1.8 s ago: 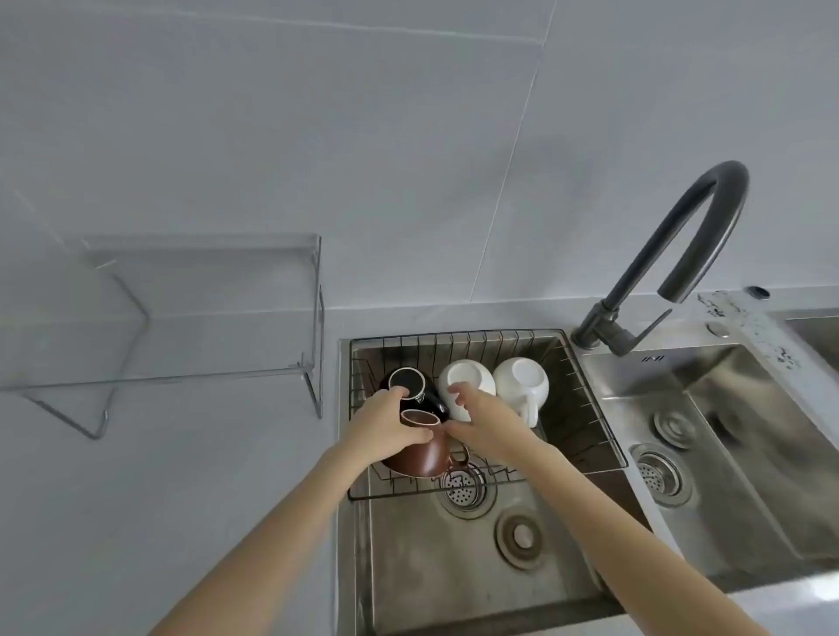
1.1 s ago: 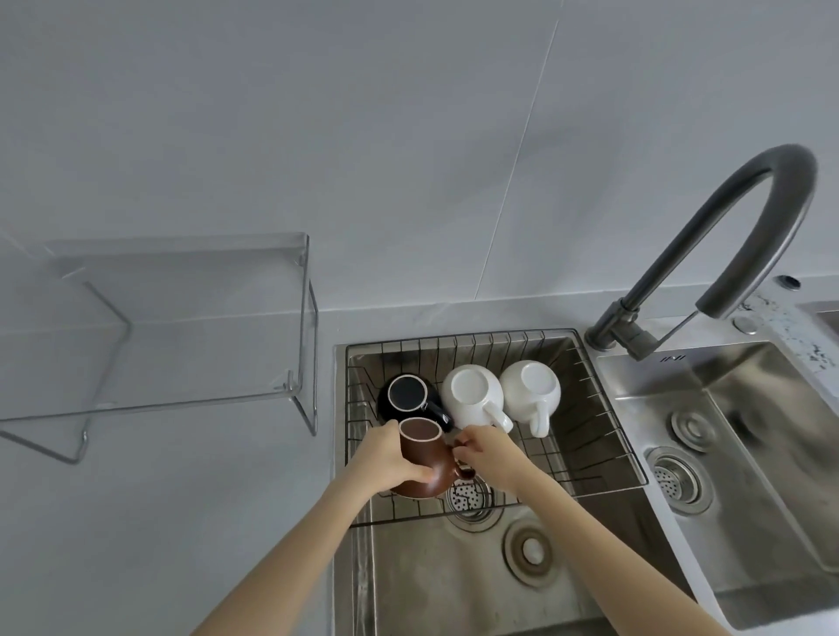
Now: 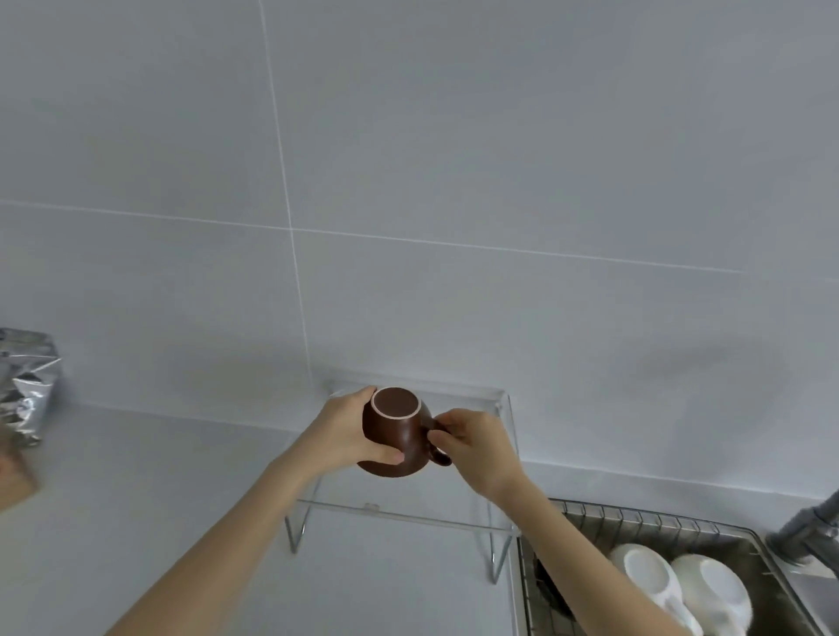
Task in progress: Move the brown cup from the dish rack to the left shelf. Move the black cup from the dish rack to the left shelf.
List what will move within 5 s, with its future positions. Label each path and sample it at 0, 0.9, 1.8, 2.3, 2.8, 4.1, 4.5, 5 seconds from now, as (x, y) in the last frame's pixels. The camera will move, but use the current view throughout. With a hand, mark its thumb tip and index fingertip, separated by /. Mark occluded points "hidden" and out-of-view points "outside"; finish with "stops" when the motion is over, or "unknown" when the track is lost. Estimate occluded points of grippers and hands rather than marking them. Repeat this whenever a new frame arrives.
brown cup: (397, 433) (353, 402) stops
black cup: (549, 587) (549, 587) (549, 587) (590, 574) (573, 577) (483, 439) (352, 443) (338, 455)
left hand: (402, 461)/(400, 403) (347, 422)/(349, 374) (569, 496)/(549, 435) (629, 607)/(587, 530) (590, 610)/(563, 529) (496, 481)/(470, 427) (356, 476)/(338, 428) (340, 483)/(319, 441)
right hand: (438, 434)/(439, 447) (374, 404)/(374, 412) (559, 454)/(553, 438) (637, 579)/(625, 561) (620, 595)/(606, 578) (532, 457)/(513, 445) (387, 446)/(374, 440) (367, 457)/(354, 445)

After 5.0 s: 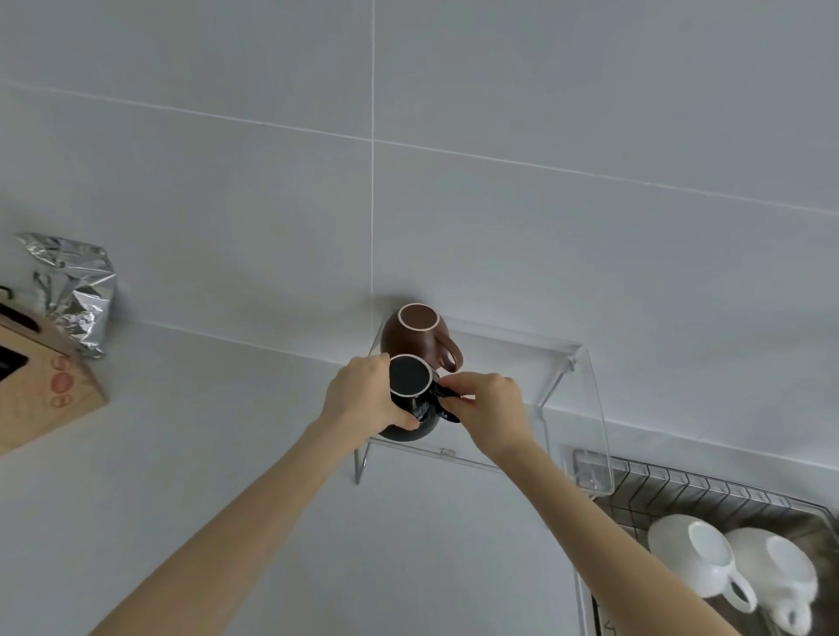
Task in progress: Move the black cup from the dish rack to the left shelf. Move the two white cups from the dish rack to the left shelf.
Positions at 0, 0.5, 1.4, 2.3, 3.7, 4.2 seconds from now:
white cup: (692, 556) (692, 556) (692, 556) (688, 553) (538, 363) (534, 364)
left hand: (419, 425)/(394, 381) (416, 427)/(390, 385) (755, 582)/(713, 486) (718, 584)/(678, 514) (561, 386)/(543, 345) (564, 385)/(534, 334)
right hand: (447, 402)/(433, 389) (443, 398)/(426, 383) (769, 558)/(765, 527) (743, 584)/(738, 579) (583, 374)/(580, 374) (580, 380)/(575, 364)

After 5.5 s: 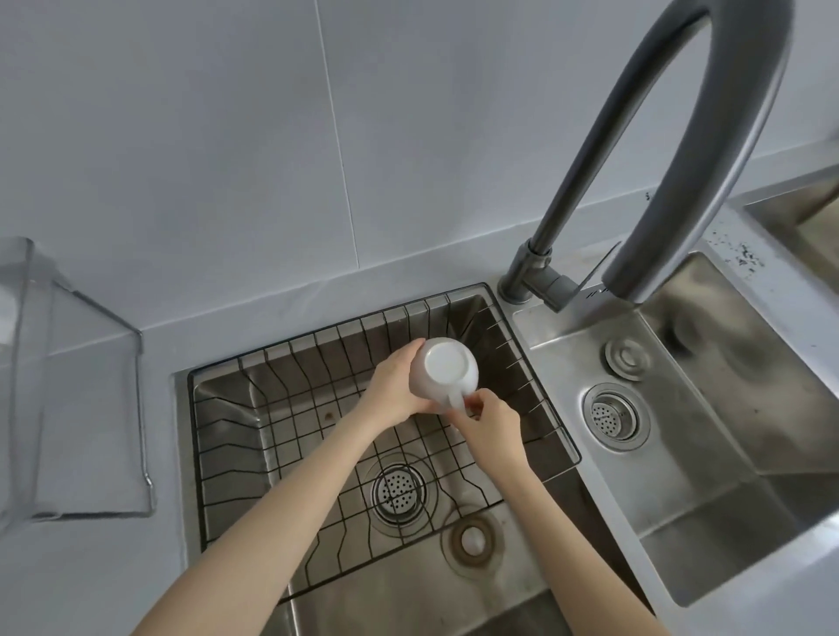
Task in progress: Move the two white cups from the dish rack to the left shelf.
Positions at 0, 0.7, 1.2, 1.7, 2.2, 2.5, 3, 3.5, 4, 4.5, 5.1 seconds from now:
white cup: (7, 321) (7, 321) (7, 321) (7, 321) (7, 321) (7, 321) (7, 321) (7, 321) (7, 321) outside outside
white cup: (444, 372) (390, 350) outside outside outside outside outside outside stops
left hand: (452, 407)/(424, 339) (403, 389)/(364, 317) outside outside outside outside outside outside outside outside outside
right hand: (448, 403)/(459, 406) (414, 375)/(427, 373) outside outside outside outside outside outside outside outside outside

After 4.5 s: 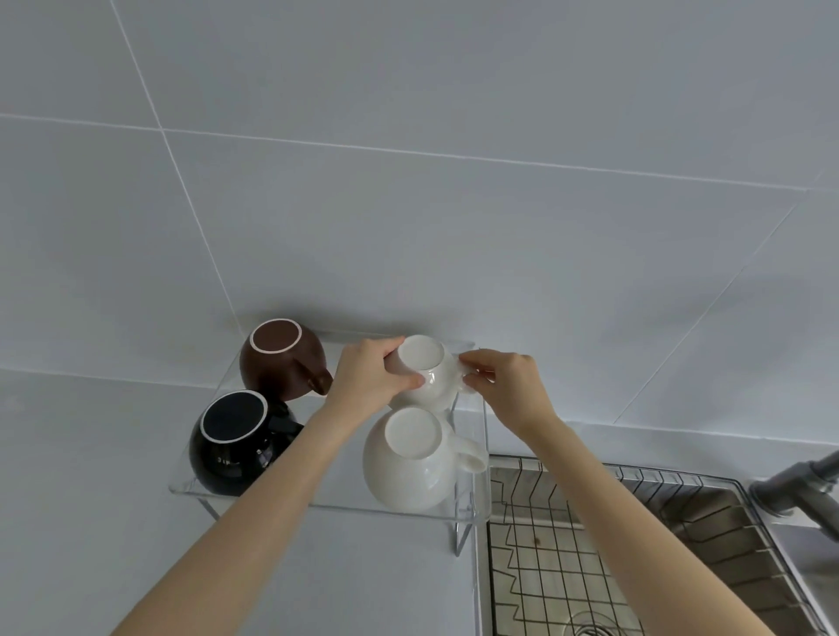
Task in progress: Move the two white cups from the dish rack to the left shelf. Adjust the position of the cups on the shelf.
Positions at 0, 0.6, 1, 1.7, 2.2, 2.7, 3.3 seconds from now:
left hand: (433, 381)/(417, 357) (425, 378)/(411, 340) (409, 377)/(390, 329) (235, 471)/(235, 393) (257, 371)/(249, 318) (270, 370)/(272, 331) (276, 368)/(275, 341)
right hand: (472, 379)/(459, 364) (474, 372)/(465, 359) (463, 368)/(467, 338) (307, 438)/(303, 446) (311, 373)/(316, 366) (331, 367)/(318, 353) (333, 359)/(320, 345)

